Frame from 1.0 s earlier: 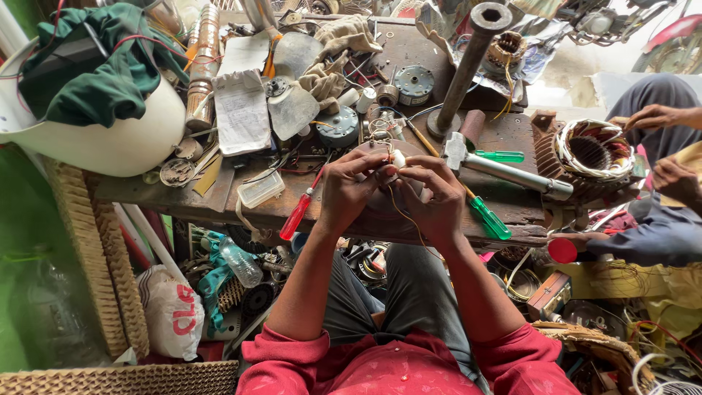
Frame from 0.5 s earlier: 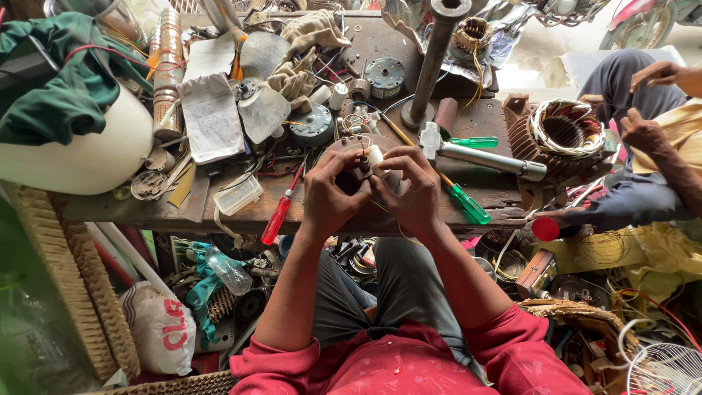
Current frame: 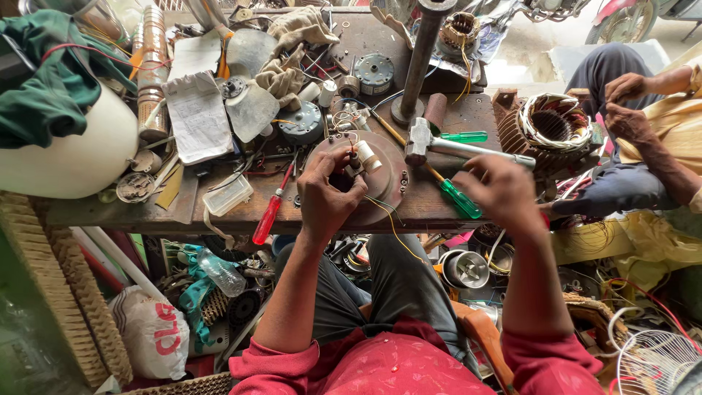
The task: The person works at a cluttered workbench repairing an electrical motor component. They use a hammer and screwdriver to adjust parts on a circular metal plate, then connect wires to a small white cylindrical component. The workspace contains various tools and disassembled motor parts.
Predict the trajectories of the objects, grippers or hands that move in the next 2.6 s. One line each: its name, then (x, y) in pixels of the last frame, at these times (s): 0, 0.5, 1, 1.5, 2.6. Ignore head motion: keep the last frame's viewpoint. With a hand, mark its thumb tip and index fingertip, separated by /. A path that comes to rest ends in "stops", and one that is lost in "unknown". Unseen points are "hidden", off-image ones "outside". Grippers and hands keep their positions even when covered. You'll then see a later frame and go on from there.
long screwdriver with green handle and yellow shaft: (427, 167) (426, 174) (424, 171) (442, 182) (434, 222)
left hand: (359, 174)/(351, 146) (357, 175)/(348, 148) (356, 175)/(348, 149) (354, 176)/(345, 149) (362, 183)/(341, 160)
right hand: (460, 176)/(469, 163) (441, 204)/(443, 182) (429, 179)/(420, 169) (446, 182)/(430, 176) (460, 271)/(461, 248)

